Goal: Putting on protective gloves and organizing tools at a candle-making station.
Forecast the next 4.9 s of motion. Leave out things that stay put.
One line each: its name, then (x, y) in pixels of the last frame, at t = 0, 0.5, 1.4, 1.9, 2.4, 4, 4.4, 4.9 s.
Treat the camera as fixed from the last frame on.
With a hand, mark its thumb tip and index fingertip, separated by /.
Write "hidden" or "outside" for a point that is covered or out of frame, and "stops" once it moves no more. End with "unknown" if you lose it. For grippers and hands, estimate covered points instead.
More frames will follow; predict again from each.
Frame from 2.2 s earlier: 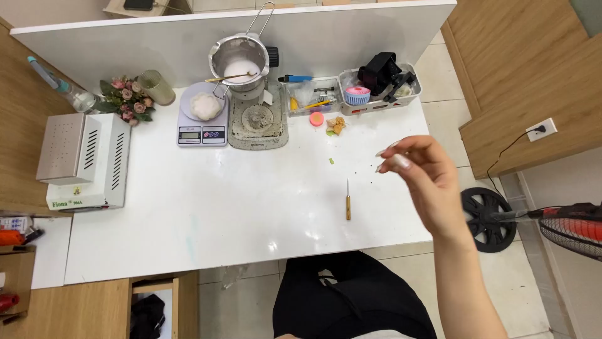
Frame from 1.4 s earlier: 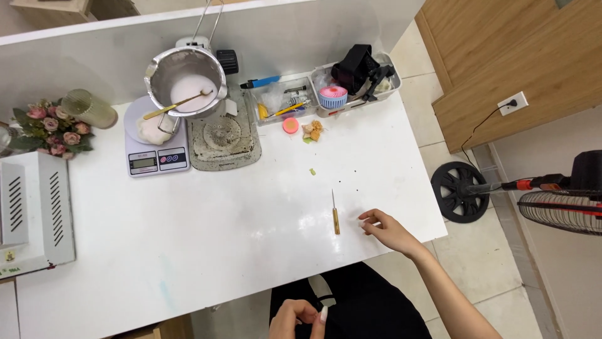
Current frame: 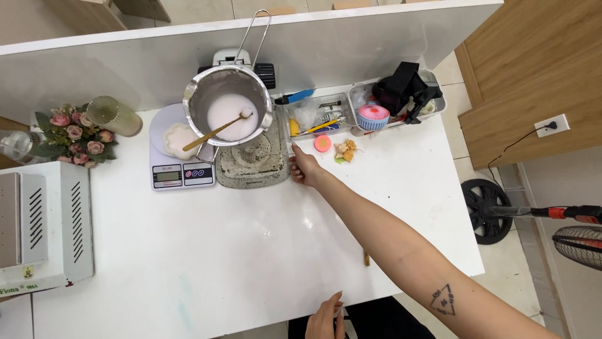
black strap mount: (403, 88) (403, 88) (403, 88) (403, 88) (403, 88) (404, 73) (485, 86) outside
left hand: (339, 313)/(339, 294) (271, 235)/(269, 221) (185, 263)/(182, 231) (185, 277)/(185, 239) (258, 268)/(261, 249) unknown
right hand: (294, 145)/(291, 160) (288, 150)/(291, 164) (354, 132)/(344, 101) (472, 189)/(454, 153) (429, 211)/(413, 206) (407, 61)/(409, 62) (518, 51)/(500, 50) outside

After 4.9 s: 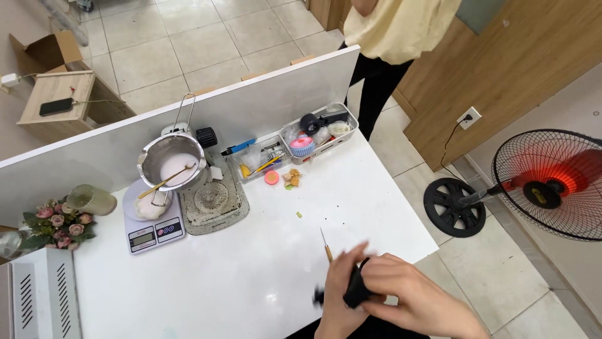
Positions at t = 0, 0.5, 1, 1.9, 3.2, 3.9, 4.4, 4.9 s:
black strap mount: (354, 286) (363, 275) (311, 290) (323, 266) (265, 129) (248, 143) stops
dark handheld device with round head: (320, 121) (320, 121) (320, 121) (320, 121) (320, 121) (320, 121) (318, 113) (260, 163)
left hand: (385, 286)/(353, 241) (339, 320)/(344, 290) (283, 281)/(300, 258) (289, 284)/(289, 268) (295, 235)/(297, 236) (299, 262)/(301, 262) (295, 273)/(297, 272) (299, 268)/(301, 263)
right hand: (367, 308)/(368, 297) (377, 233)/(355, 220) (351, 275)/(331, 250) (342, 279)/(339, 243) (275, 131)/(289, 123) (304, 116)/(299, 109) (331, 112)/(326, 105) (275, 160)/(272, 150)

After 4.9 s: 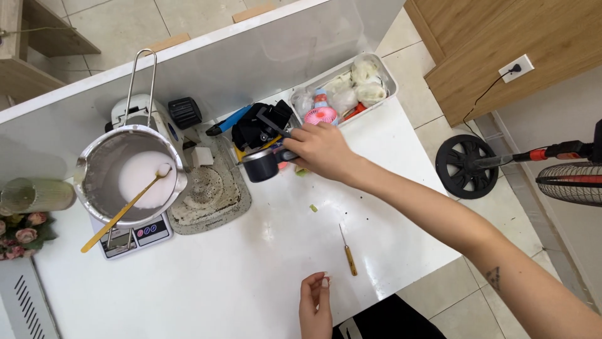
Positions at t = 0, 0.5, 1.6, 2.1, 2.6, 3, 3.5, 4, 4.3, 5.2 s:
dark handheld device with round head: (276, 159) (242, 146) (250, 113) (261, 108) stops
clear plastic glove: (363, 96) (363, 96) (363, 96) (369, 90) (363, 93) (289, 284) outside outside outside outside
cream latex glove: (370, 92) (370, 92) (370, 92) (371, 88) (374, 88) (306, 257) (306, 335) outside outside outside
left hand: (321, 284)/(323, 275) (307, 296)/(307, 288) (304, 299)/(304, 291) (296, 300)/(295, 290) (308, 284)/(307, 276) (324, 320)/(266, 304) outside outside outside outside
right hand: (298, 155)/(294, 143) (260, 138)/(253, 130) (255, 131)/(261, 98) (369, 88)/(375, 73) (377, 106)/(388, 94) (322, 295)/(323, 252) outside/(308, 320) outside outside (332, 332)/(333, 338)

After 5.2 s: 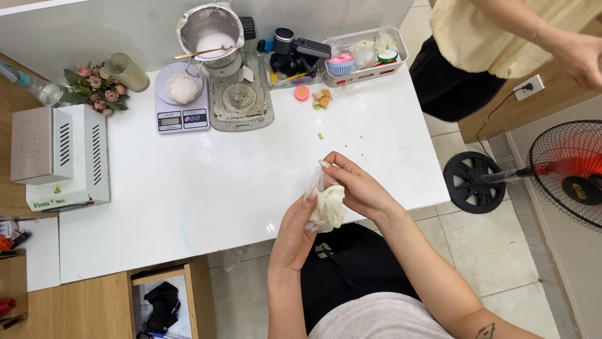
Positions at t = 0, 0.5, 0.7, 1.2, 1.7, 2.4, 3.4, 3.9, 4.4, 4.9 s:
clear plastic glove: (318, 198) (299, 200) (298, 200) (288, 195) (287, 190) (287, 187) (278, 207) (283, 210) (276, 208) (265, 208)
cream latex glove: (329, 206) (316, 199) (310, 182) (317, 175) (306, 161) (294, 154) (301, 175) (316, 175) (314, 175) (307, 170)
left hand: (311, 195)/(325, 190) (286, 196)/(301, 182) (291, 196)/(301, 172) (302, 190)/(297, 176) (284, 188)/(288, 174) (277, 192)/(287, 172) (245, 198)/(291, 177) (251, 200)/(298, 185) (243, 199)/(283, 181) (232, 204)/(269, 184)
right hand: (325, 163)/(325, 170) (316, 174)/(315, 182) (321, 181)/(318, 174) (336, 168)/(335, 162) (341, 148)/(341, 136) (301, 209)/(303, 203) (309, 165)/(313, 168) (327, 151)/(323, 166) (329, 142)/(337, 158) (328, 129)/(325, 145)

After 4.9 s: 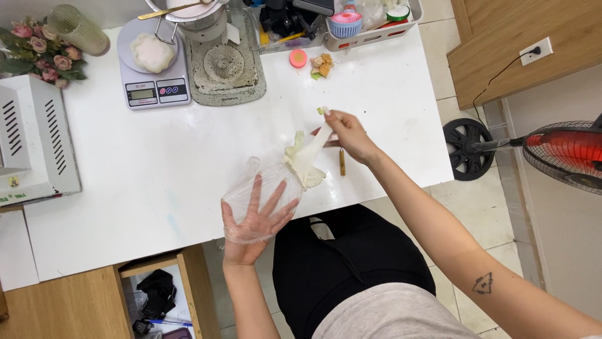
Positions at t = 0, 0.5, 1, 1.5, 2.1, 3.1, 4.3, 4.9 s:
clear plastic glove: (258, 202) (248, 198) (248, 191) (220, 189) (195, 188) (229, 183) (219, 187) (208, 204)
cream latex glove: (306, 158) (299, 169) (299, 170) (270, 162) (314, 162) (273, 162) stops
left hand: (219, 200)/(261, 174) (214, 198)/(253, 171) (208, 191)/(246, 160) (177, 200)/(209, 159) (151, 212)/(174, 169) (206, 207)/(199, 164) (85, 219)/(107, 123) outside/(94, 323)
right hand: (328, 108)/(324, 126) (316, 173)/(318, 178) (315, 168)/(312, 177) (310, 169)/(318, 190) (324, 147)/(324, 164) (266, 217)/(258, 203) (270, 231)/(287, 204) (258, 270)/(241, 224)

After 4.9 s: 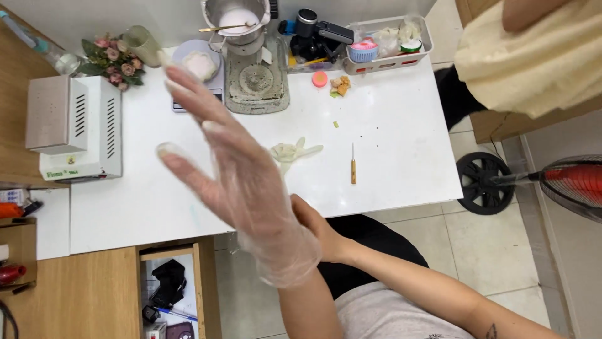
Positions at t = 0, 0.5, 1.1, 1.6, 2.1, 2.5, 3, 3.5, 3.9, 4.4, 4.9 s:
clear plastic glove: (243, 184) (179, 237) (291, 230) (277, 213) (299, 234) (307, 252) (310, 244) (297, 237) (289, 238) (319, 238) (314, 243)
cream latex glove: (292, 153) (292, 153) (299, 144) (328, 154) (379, 206) (458, 216) (439, 210) (390, 204) (410, 167) (465, 192) (401, 184)
left hand: (116, 321)/(141, 264) (130, 255)/(151, 222) (295, 194)/(291, 193) (314, 178)/(310, 167) (353, 213)/(336, 162) (363, 213)/(363, 219) (324, 187)/(326, 179) (288, 173)/(290, 171) (304, 167)/(272, 156) (375, 203)/(383, 189) (342, 198)/(342, 166)
right hand: (278, 247)/(268, 206) (301, 198)/(306, 199) (304, 157)/(310, 153) (324, 167)/(324, 161) (355, 185)/(348, 166) (394, 172)/(397, 167) (378, 167)/(389, 161) (349, 204)/(336, 184) (388, 141)/(379, 139) (387, 132)/(376, 121) (411, 136)/(418, 129)

